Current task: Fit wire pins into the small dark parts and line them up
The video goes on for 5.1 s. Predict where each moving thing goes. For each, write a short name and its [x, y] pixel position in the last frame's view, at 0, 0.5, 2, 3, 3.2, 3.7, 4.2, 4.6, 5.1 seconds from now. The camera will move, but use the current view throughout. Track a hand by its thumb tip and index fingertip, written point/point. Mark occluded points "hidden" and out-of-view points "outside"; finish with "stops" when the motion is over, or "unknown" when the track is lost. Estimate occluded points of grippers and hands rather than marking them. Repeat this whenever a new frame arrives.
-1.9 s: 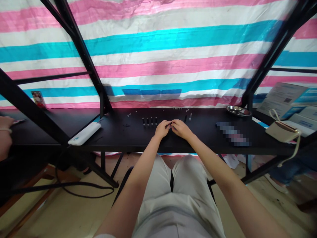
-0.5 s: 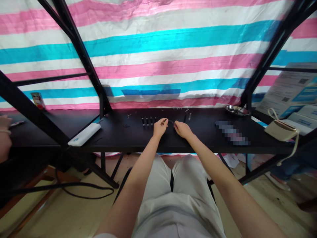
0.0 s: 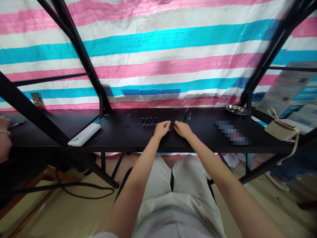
small dark cylindrical part: [169, 125] [170, 125] [161, 121] stops
small dark cylindrical part: [190, 116] [190, 116] [190, 116] [190, 116] [190, 116] [190, 116] [187, 116] [179, 119] [173, 124]
thin wire pin: [185, 118] [185, 118] [185, 118] [185, 118] [185, 118] [185, 118] [184, 117] [177, 120] hidden
left hand: [170, 123]/[171, 123] [171, 123]/[172, 123] [162, 123]/[161, 123] [161, 123]/[160, 124] [161, 123]/[160, 124] [162, 122]/[161, 123] [173, 127]/[171, 129] [173, 128]/[172, 129] [172, 126]/[174, 122]
right hand: [175, 126]/[175, 126] [174, 127]/[175, 126] [171, 128]/[173, 127] [172, 127]/[174, 128] [172, 126]/[174, 127] [190, 122]/[191, 121] [184, 119]/[186, 119] [178, 121]/[179, 122] [174, 126]/[174, 128]

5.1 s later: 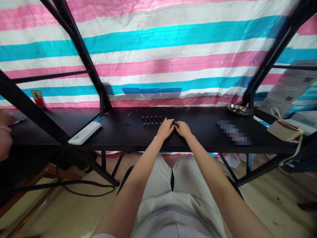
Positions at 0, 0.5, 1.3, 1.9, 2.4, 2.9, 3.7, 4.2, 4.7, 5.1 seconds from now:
small dark cylindrical part: [174, 123] [172, 122] [168, 122] [168, 122] [172, 123] [160, 119] [162, 120] stops
left hand: [173, 125]/[175, 121] [170, 121]/[173, 121] [168, 119]/[170, 119] [169, 120]/[170, 120] [171, 123]/[172, 123] [157, 117]/[160, 117] [158, 117]/[161, 118] [177, 130]/[180, 129] stops
right hand: [174, 126]/[174, 127] [173, 124]/[173, 124] [174, 125]/[174, 126] [175, 123]/[175, 124] [174, 125]/[175, 120] [172, 122]/[173, 123] [162, 123]/[164, 122] [179, 126]/[178, 124] [185, 127]/[184, 123] unknown

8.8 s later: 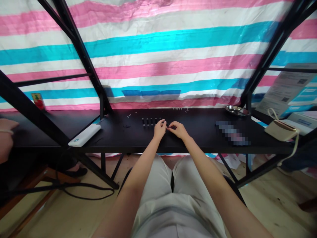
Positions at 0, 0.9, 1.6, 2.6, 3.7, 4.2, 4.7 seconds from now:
small dark cylindrical part: [166, 126] [169, 123] [168, 124] [170, 124] [191, 116] stops
thin wire pin: hidden [177, 119] [169, 124] [169, 127] [188, 118] stops
right hand: [168, 128]/[169, 128] [183, 118]/[182, 119] [170, 125]/[169, 126] [169, 129]/[169, 130] [189, 119]/[190, 119] [189, 122]/[190, 122] [185, 126]/[187, 126]

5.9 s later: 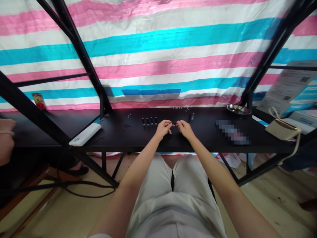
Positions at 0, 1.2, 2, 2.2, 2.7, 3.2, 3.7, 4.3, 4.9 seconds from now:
right hand: [178, 122]/[177, 126] [177, 123]/[177, 128] [177, 123]/[176, 123] [176, 125]/[174, 122] [174, 127]/[172, 126] [174, 127]/[173, 127] [177, 127]/[176, 127] [176, 125]/[176, 126] [173, 128]/[174, 127]

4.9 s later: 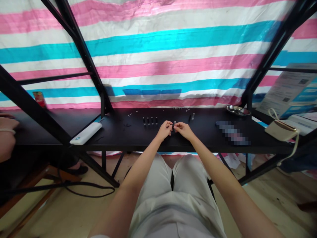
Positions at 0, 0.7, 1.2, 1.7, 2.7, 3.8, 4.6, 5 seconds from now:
small dark cylindrical part: [174, 126] [189, 119] [190, 118] [191, 119] stops
small dark cylindrical part: [157, 120] [157, 120] [157, 120] [157, 120] [157, 120] [162, 123] [169, 124] [167, 122]
thin wire pin: [173, 128] [187, 121] [189, 120] [190, 120] [190, 120] hidden hidden hidden
left hand: [173, 126]/[172, 125] [171, 125]/[170, 124] [170, 126]/[170, 124] [171, 126]/[170, 124] [170, 126]/[170, 125] [164, 120]/[162, 120] [170, 123]/[170, 122] [170, 122]/[169, 122]
right hand: [174, 127]/[175, 127] [187, 120]/[188, 120] [189, 118]/[190, 118] [191, 119]/[192, 119] [192, 123]/[194, 123] [177, 125]/[175, 125] stops

